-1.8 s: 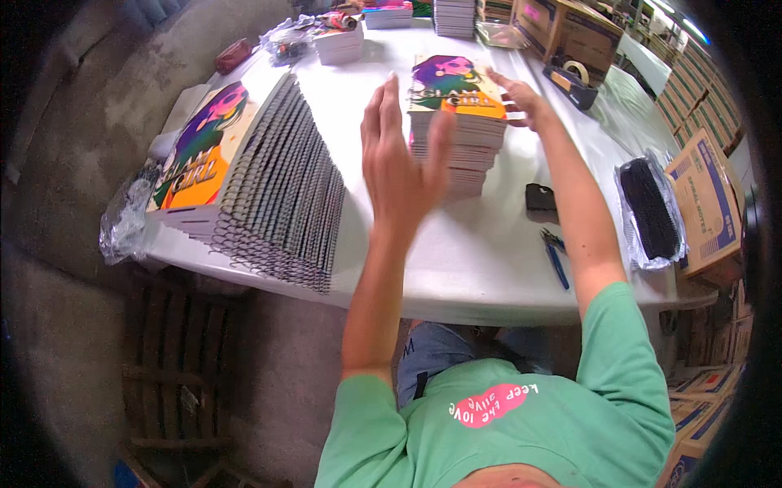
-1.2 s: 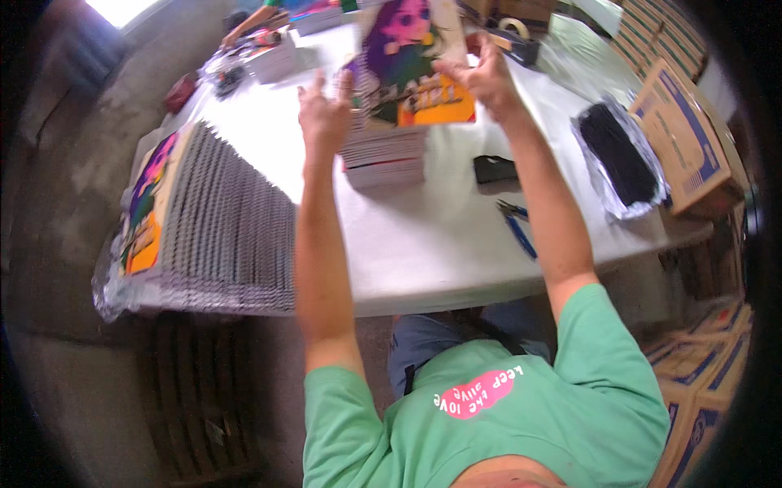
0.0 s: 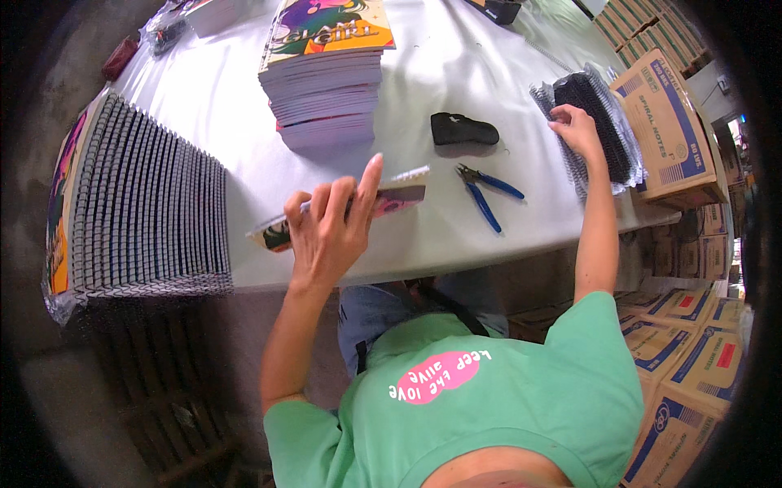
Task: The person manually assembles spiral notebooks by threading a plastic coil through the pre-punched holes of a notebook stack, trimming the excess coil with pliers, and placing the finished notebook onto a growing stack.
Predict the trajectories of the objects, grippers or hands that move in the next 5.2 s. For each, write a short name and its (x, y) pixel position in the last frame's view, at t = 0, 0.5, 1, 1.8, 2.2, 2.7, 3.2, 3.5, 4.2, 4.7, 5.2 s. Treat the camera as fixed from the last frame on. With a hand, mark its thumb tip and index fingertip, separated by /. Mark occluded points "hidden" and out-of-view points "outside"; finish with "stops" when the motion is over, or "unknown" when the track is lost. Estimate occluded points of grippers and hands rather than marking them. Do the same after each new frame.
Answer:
Glam Girl notebook: (342, 210) (339, 205) (332, 219) (317, 223) (317, 230) (343, 208) (350, 218) (345, 221) (345, 232) (331, 232) (340, 223)
black spiral coil: hidden (488, 230) (484, 207) (453, 167) (433, 229) hidden hidden hidden (484, 183) (492, 197) (457, 199)
left hand: (370, 200)/(375, 163) (379, 187)/(381, 149) (387, 210)/(393, 170) (410, 191)/(385, 164) (392, 220)/(373, 177) (319, 231)/(264, 222) (318, 243)/(286, 231) (320, 233)/(239, 245) (415, 234)/(413, 226) (407, 241)/(410, 234) (404, 207)/(401, 183)
right hand: (553, 123)/(554, 114) (482, 185)/(485, 115) (458, 181)/(439, 158) (429, 175)/(418, 151) (402, 226)/(396, 191) (430, 194)/(435, 149) (445, 209)/(429, 165) (440, 211)/(425, 185) (474, 190)/(459, 176) (476, 227)/(458, 224) (450, 211)/(434, 180)

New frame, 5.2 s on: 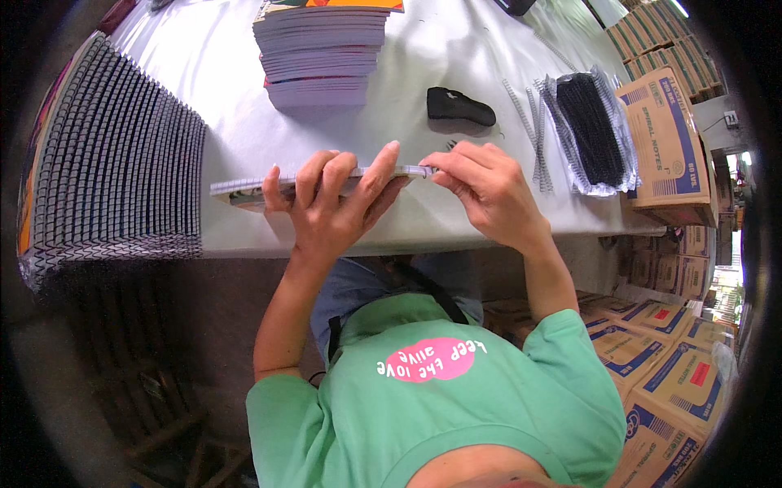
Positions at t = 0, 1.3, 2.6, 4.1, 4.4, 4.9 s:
Glam Girl notebook: (320, 187) (311, 178) (342, 183) (331, 138) (337, 137) (322, 138)
black spiral coil: (450, 173) (438, 190) (377, 172) (325, 122) (337, 121) (312, 121)
black rubber pad: (459, 107) (434, 154) (327, 135) (429, 92) stops
blue-handled cutting pliers: (481, 173) (481, 173) hidden (417, 204) (383, 214) (406, 226)
left hand: (392, 177)/(392, 149) (408, 196)/(359, 181) (340, 182)/(270, 163) (324, 171)/(292, 155) (337, 171)/(309, 160) (303, 173)/(275, 171)
right hand: (440, 185)/(428, 150) (427, 150)/(416, 154) (347, 130)/(328, 126) (411, 231)/(406, 174) (392, 245)/(363, 198) (405, 253)/(397, 195)

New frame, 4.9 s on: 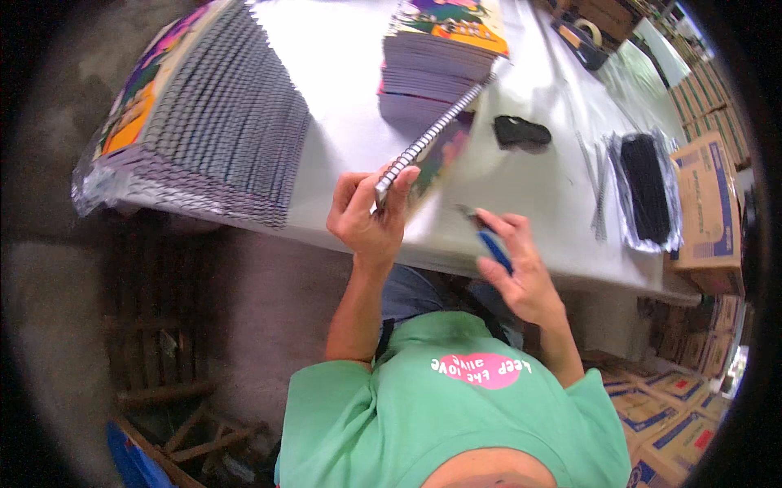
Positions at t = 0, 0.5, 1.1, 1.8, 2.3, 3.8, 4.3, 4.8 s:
Glam Girl notebook: (434, 149) (441, 151) outside (169, 72) (151, 69) stops
Glam Girl notebook: (450, 21) (450, 21) (450, 21) (450, 21) (450, 21) (410, 164) (409, 174) (400, 186)
black spiral coil: (433, 132) (423, 94) (293, 62) (217, 58) (159, 97) hidden hidden hidden
black spiral coil: hidden hidden hidden hidden hidden (521, 141) (531, 212) (536, 198)
blue-handled cutting pliers: (489, 239) (516, 233) (546, 225) stops
left hand: (416, 173)/(393, 164) (251, 207)/(291, 173) (70, 149)/(75, 138) (94, 131)/(106, 119) (76, 366)/(43, 331) (465, 168)/(480, 127) (463, 179)/(475, 139) (461, 196)/(477, 166)
right hand: (481, 264)/(484, 212) (523, 167)/(527, 118) unknown

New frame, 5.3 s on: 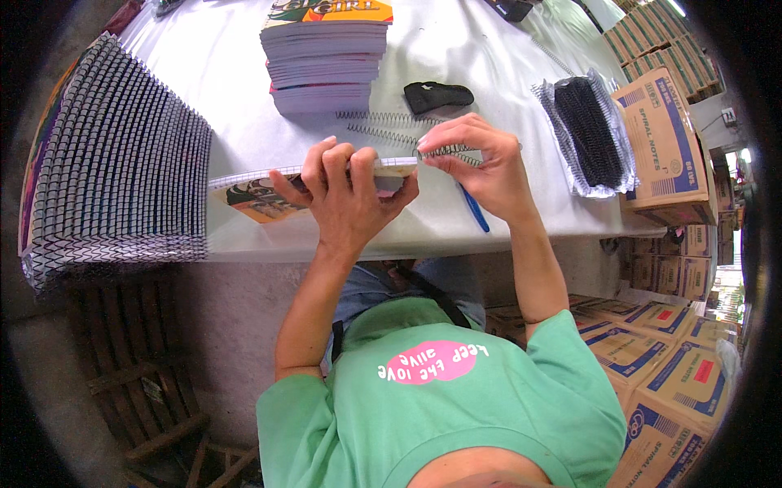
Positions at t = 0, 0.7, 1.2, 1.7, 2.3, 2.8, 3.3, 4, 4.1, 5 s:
Glam Girl notebook: (312, 187) (318, 180) (323, 183) (319, 189) (311, 190) (303, 193) (350, 188) (349, 191) (345, 188) (346, 147)
black spiral coil: (452, 151) (444, 160) (446, 181) (461, 195) (434, 191) (412, 189) (396, 179) (375, 182) (355, 173) (362, 122)
black rubber pad: (437, 96) (437, 96) (439, 96) (453, 174) (454, 221) (362, 161) (371, 108) (303, 177) (270, 147) (527, 130)
left hand: (414, 170)/(371, 160) (385, 171)/(350, 153) (386, 193)/(351, 175) (403, 192)/(353, 181) (405, 203)/(344, 159) (385, 196)/(320, 155) (350, 184)/(283, 167) (312, 176)/(247, 152) (324, 184)/(244, 154) (336, 173)/(319, 157)
right hand: (434, 159)/(426, 144) (427, 170)/(414, 141) (474, 111)/(442, 95) (450, 180)/(435, 166) (456, 192)/(440, 199) (388, 151)/(370, 148) (354, 139)/(330, 125) (311, 150)/(277, 146) (309, 141)/(279, 135) (445, 219)/(459, 171)

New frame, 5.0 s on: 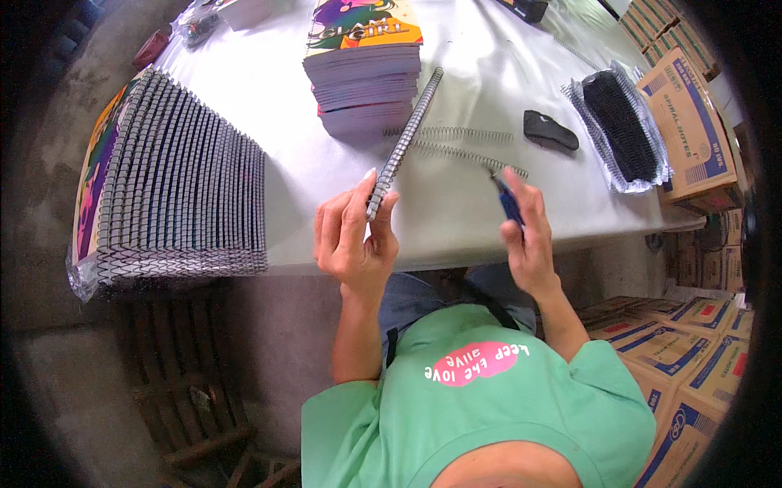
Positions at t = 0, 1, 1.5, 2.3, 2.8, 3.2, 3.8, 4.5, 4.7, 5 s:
Glam Girl notebook: (393, 165) (310, 179) (51, 199) (95, 171) stops
Glam Girl notebook: (364, 24) (364, 24) (364, 24) (364, 24) (397, 17) (340, 176) (357, 212) (370, 207) (371, 207) (370, 214)
black spiral coil: (406, 140) (314, 114) (232, 123) (117, 157) hidden hidden hidden hidden hidden hidden
black spiral coil: (470, 156) (470, 156) (470, 156) (470, 156) (470, 156) (488, 161) (449, 222) (482, 210) (489, 182) (493, 174)
blue-handled cutting pliers: (507, 198) (460, 199) (460, 199) (460, 199) (460, 199) (460, 199) (469, 191) (541, 158) stops
left hand: (387, 189)/(371, 175) (207, 257)/(171, 231) unknown
right hand: (490, 225)/(498, 178) (443, 197)/(444, 148) (90, 50)/(91, 34) outside (426, 12)/outside (434, 141)/(427, 128) (452, 222)/(450, 180) (483, 210)/(473, 156) (497, 184)/(478, 167) (482, 185)/(470, 163)

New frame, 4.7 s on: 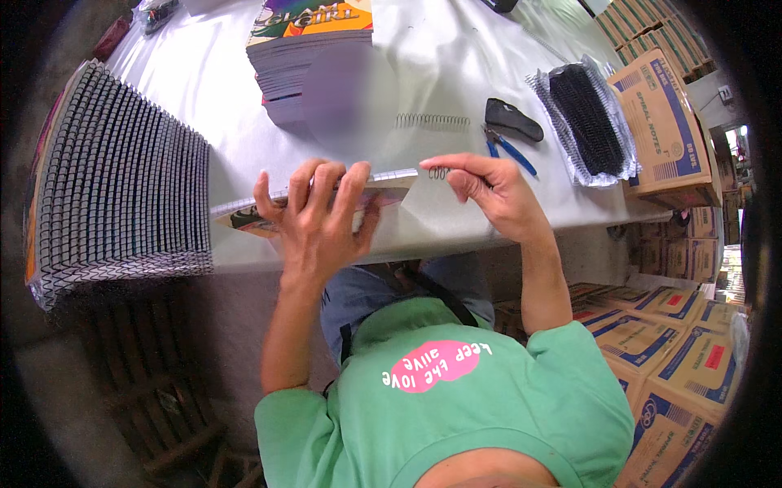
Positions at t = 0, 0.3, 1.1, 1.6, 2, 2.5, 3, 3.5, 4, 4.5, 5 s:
black spiral coil: (442, 174) (447, 166) (430, 176) (441, 166) (442, 173) (438, 182) (457, 190) (455, 207) (469, 196) (468, 189) (462, 203)
black rubber pad: (513, 120) (513, 120) (513, 120) (513, 120) (513, 120) (513, 120) (513, 120) (515, 102) (457, 156) (448, 149) (437, 187)
left hand: (382, 200)/(362, 171) (410, 187)/(364, 184) (406, 185)/(366, 162) (397, 185)/(366, 161) (397, 190)/(366, 169) (401, 189)/(362, 168) (402, 198)/(366, 183) (401, 206)/(371, 189) (403, 192)/(374, 175) (403, 193)/(376, 178) (410, 203)/(370, 198)
right hand: (451, 178)/(430, 159) (435, 178)/(421, 155) (415, 198)/(399, 161) (429, 186)/(414, 165) (432, 189)/(413, 169) (427, 189)/(417, 175) (447, 170)/(416, 165) (512, 122)/(510, 93) (444, 196)/(445, 139) (457, 192)/(427, 127) (451, 179)/(427, 174)

